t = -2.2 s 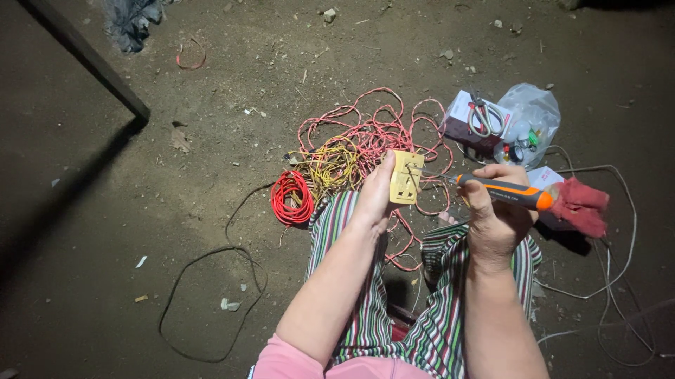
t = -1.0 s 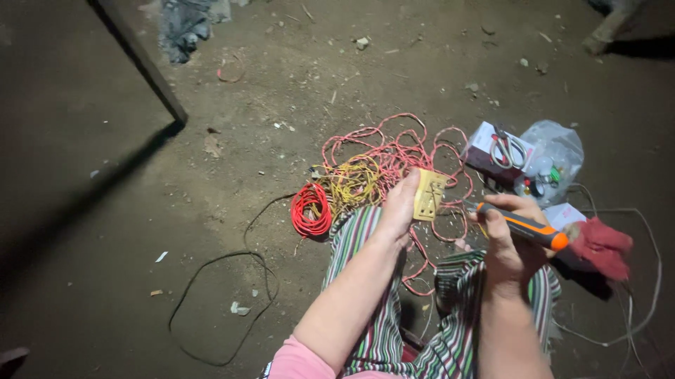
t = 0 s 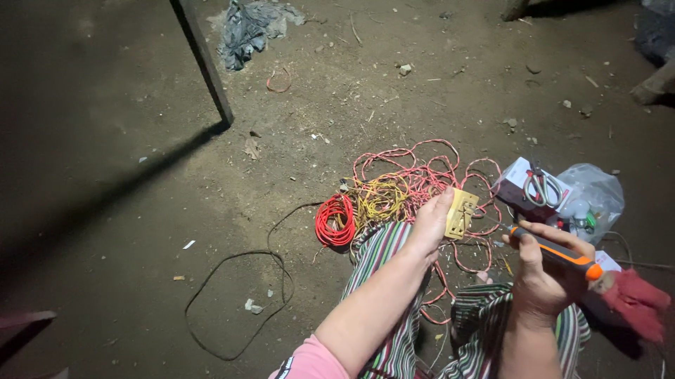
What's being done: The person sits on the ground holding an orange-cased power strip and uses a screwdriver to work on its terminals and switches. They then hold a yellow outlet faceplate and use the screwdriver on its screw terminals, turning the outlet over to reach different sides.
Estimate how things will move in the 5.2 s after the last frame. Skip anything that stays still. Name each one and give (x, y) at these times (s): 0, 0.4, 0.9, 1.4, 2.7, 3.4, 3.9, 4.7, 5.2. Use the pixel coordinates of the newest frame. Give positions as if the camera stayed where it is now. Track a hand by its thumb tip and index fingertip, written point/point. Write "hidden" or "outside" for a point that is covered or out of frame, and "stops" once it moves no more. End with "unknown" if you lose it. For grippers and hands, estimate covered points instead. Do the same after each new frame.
yellow electrical outlet block: (460, 214) (444, 203) (456, 214) (457, 216) (457, 215) (454, 213) (458, 216) stops
orange and grey screwdriver: (540, 244) (582, 259) (566, 247) (553, 234) (552, 233) (548, 232) (553, 240) (556, 250) (545, 236)
left hand: (447, 190)/(462, 202) (427, 184)/(444, 192) (441, 189)/(458, 203) (444, 189)/(457, 202) (444, 191)/(461, 203) (441, 191)/(459, 201) (445, 190)/(461, 204) stops
right hand: (528, 242)/(537, 230) (573, 245)/(597, 246) (555, 236)/(571, 234) (535, 232)/(566, 218) (537, 234)/(568, 229) (544, 240)/(584, 221) (551, 236)/(563, 237) (563, 246)/(563, 254) (535, 245)/(554, 221)

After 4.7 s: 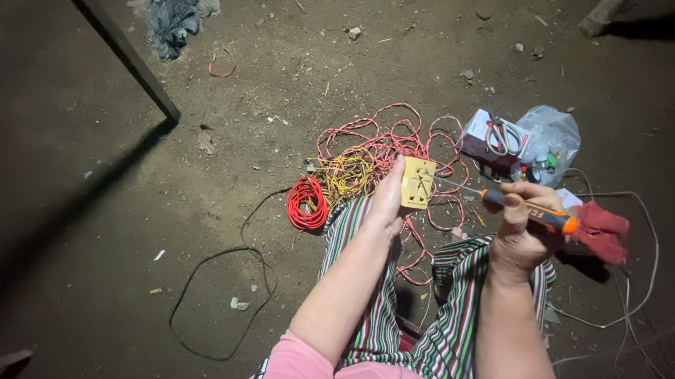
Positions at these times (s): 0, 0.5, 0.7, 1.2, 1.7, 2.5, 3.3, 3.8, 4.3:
orange and grey screwdriver: (510, 204) (498, 192) (503, 188) (507, 206) (503, 206) (498, 191) (530, 205) (516, 195) (509, 184)
right hand: (516, 199)/(518, 207) (489, 203)/(505, 175) (490, 198)/(511, 180) (495, 191)/(501, 217) (493, 193)/(497, 212) (481, 190)/(510, 180) (552, 189)/(550, 198) (525, 188)/(526, 192) (501, 198)/(524, 168)

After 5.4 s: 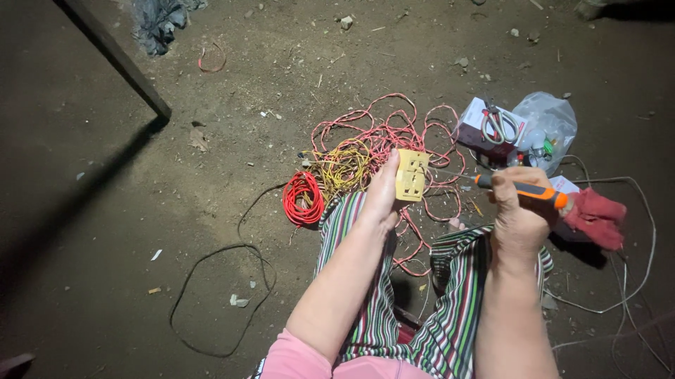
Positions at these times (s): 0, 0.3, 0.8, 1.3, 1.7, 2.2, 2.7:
yellow electrical outlet block: (411, 175) (413, 175) (403, 169) (403, 168) (406, 169) (400, 164) (398, 164)
orange and grey screwdriver: (502, 185) (506, 192) (510, 200) (492, 187) (489, 186) (482, 177) (483, 182)
left hand: (391, 154)/(408, 159) (391, 152)/(409, 157) (379, 150)/(403, 153) (379, 148)/(400, 150) (381, 150)/(400, 154) (375, 147)/(398, 150) (374, 147)/(399, 149)
right hand: (496, 180)/(506, 184) (514, 179)/(515, 200) (515, 184)/(517, 207) (474, 196)/(492, 166) (470, 188)/(477, 176) (477, 188)/(483, 164) (477, 191)/(505, 158)

